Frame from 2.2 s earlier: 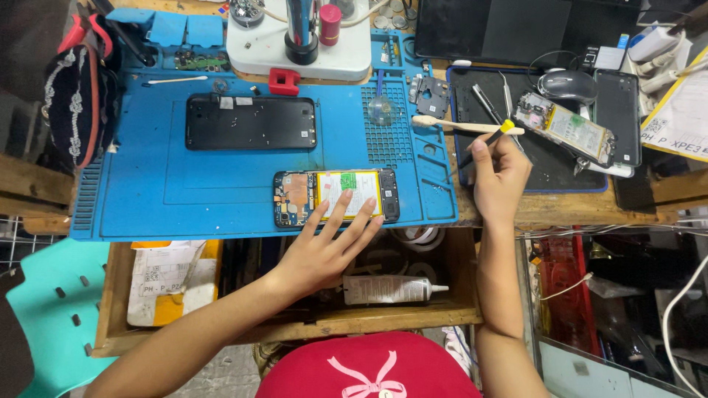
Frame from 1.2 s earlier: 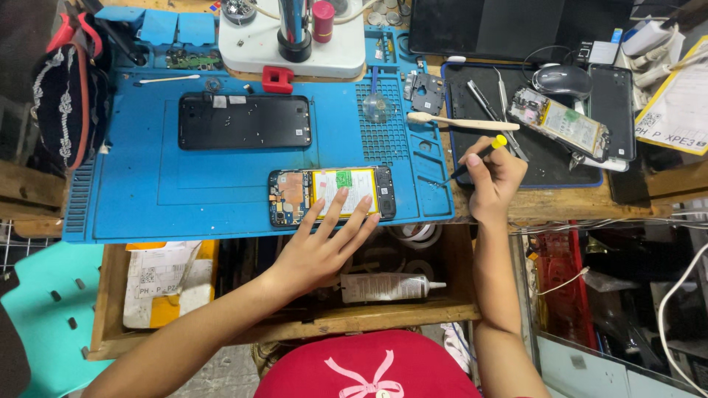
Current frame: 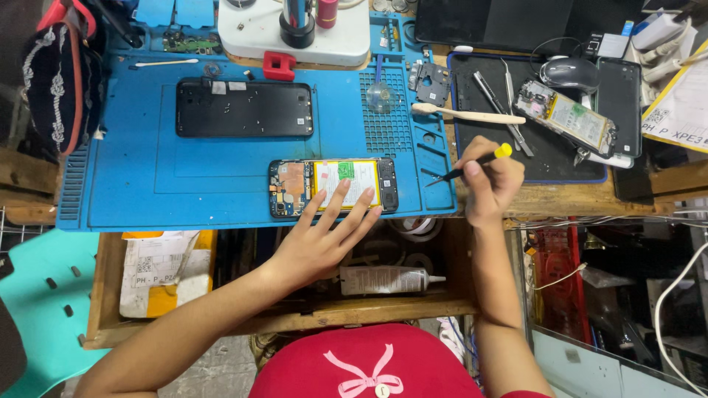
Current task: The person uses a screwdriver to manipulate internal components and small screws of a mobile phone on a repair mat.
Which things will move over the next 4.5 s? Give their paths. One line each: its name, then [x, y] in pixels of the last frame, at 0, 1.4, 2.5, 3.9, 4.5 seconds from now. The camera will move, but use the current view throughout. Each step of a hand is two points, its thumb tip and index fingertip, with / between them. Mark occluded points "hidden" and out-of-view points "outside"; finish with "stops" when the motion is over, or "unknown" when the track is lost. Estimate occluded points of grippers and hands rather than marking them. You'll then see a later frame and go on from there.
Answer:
black screwdriver with yellow cap: [471, 166] [428, 191] [426, 191] [408, 200] [412, 197]
right hand: [471, 162]/[466, 173] [423, 188]/[423, 190] [403, 193]/[415, 186] [408, 202]/[424, 184] [405, 205]/[423, 179]

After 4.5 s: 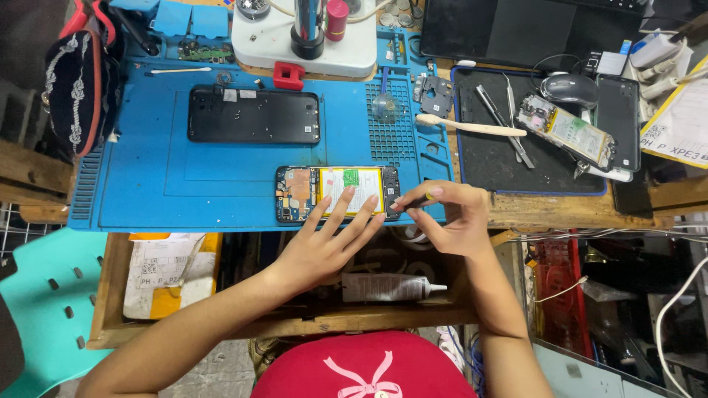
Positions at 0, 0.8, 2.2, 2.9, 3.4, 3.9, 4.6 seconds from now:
black screwdriver with yellow cap: [417, 202] [418, 197] [415, 204] [418, 199] [414, 204] [412, 203] [495, 164]
right hand: [410, 210]/[428, 185] [411, 204]/[439, 176] [411, 214]/[433, 189] [408, 208]/[439, 182] [401, 209]/[427, 186] [413, 204]/[412, 191] [475, 166]/[527, 144]

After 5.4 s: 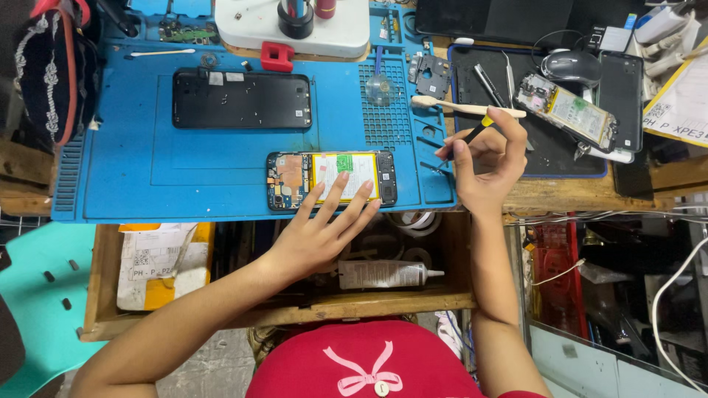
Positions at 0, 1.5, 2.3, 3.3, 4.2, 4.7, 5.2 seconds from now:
black screwdriver with yellow cap: [466, 140] [384, 182] [404, 209] [386, 263] [421, 239] [416, 188] [416, 179]
left hand: [348, 224]/[375, 200] [359, 239]/[351, 229] [352, 232]/[345, 225] [349, 230]/[344, 225] [353, 236]/[345, 215] [349, 231]/[351, 219] [346, 234]/[354, 218]
right hand: [457, 138]/[491, 107] [386, 177]/[403, 134] [397, 215]/[446, 189] [399, 277]/[367, 243] [401, 242]/[428, 243] [408, 187]/[446, 164] [408, 180]/[442, 149]

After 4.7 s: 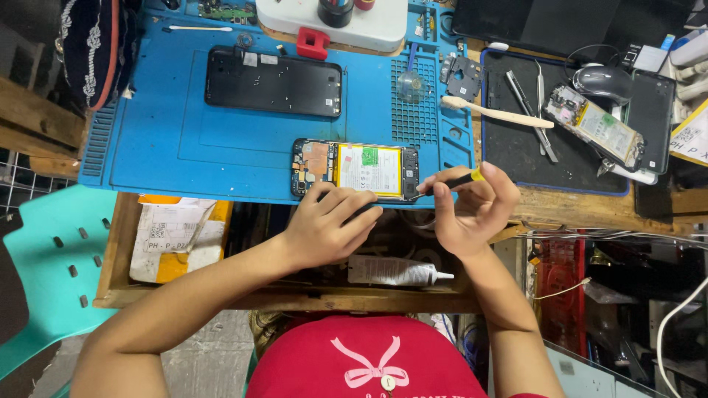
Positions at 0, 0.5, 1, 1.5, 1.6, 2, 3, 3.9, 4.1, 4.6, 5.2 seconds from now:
black screwdriver with yellow cap: [448, 185] [447, 176] [444, 180] [439, 184] [438, 185] [434, 190] stops
right hand: [437, 184]/[483, 163] [438, 176]/[480, 148] [433, 179]/[473, 155] [427, 185]/[465, 163] [425, 187]/[461, 167] [413, 191]/[457, 179] [410, 198]/[446, 182] [416, 198]/[450, 183] [409, 198]/[455, 184] [441, 199]/[455, 179] [428, 194]/[458, 180]

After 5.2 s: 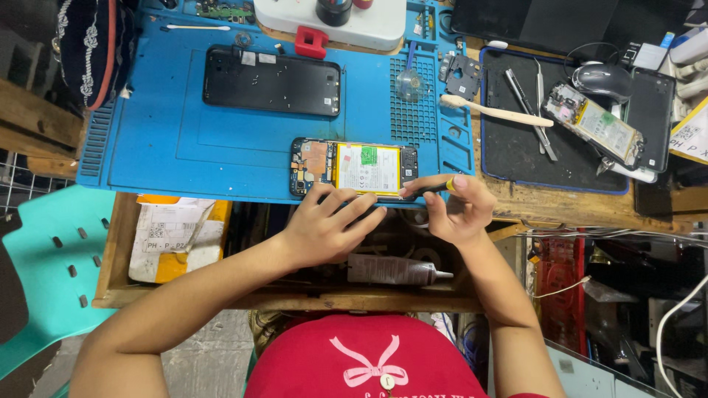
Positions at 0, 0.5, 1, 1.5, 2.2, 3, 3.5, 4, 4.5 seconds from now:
right hand: [426, 193]/[456, 179] [414, 201]/[449, 179] [416, 196]/[443, 182] [405, 199]/[449, 178] [422, 197]/[446, 180] [430, 198]/[452, 177] [418, 191]/[456, 173] [424, 195]/[450, 176] [417, 187]/[468, 169]

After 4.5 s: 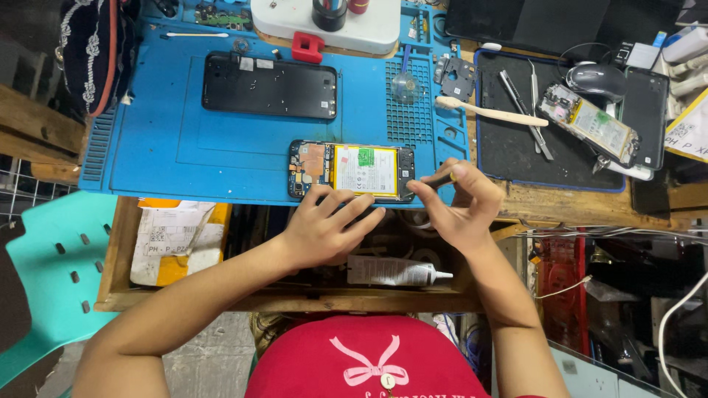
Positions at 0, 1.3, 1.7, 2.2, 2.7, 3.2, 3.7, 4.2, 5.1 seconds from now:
black screwdriver with yellow cap: [431, 185] [423, 192] [424, 196] [417, 193] [469, 187] [425, 181] [425, 178] [423, 179] [419, 188]
left hand: [360, 228]/[379, 211] [360, 229]/[378, 211] [359, 228]/[377, 212] [361, 231]/[377, 212] [343, 193]/[349, 157] [309, 213]/[313, 131] [314, 212]/[299, 108] [316, 203]/[329, 159] [302, 194]/[303, 170]
right hand: [415, 187]/[463, 168] [406, 198]/[444, 178] [422, 197]/[444, 181] [412, 196]/[431, 171] [440, 171]/[451, 175] [402, 216]/[412, 142] [404, 209]/[418, 133] [409, 206]/[409, 167] [408, 195]/[408, 156]

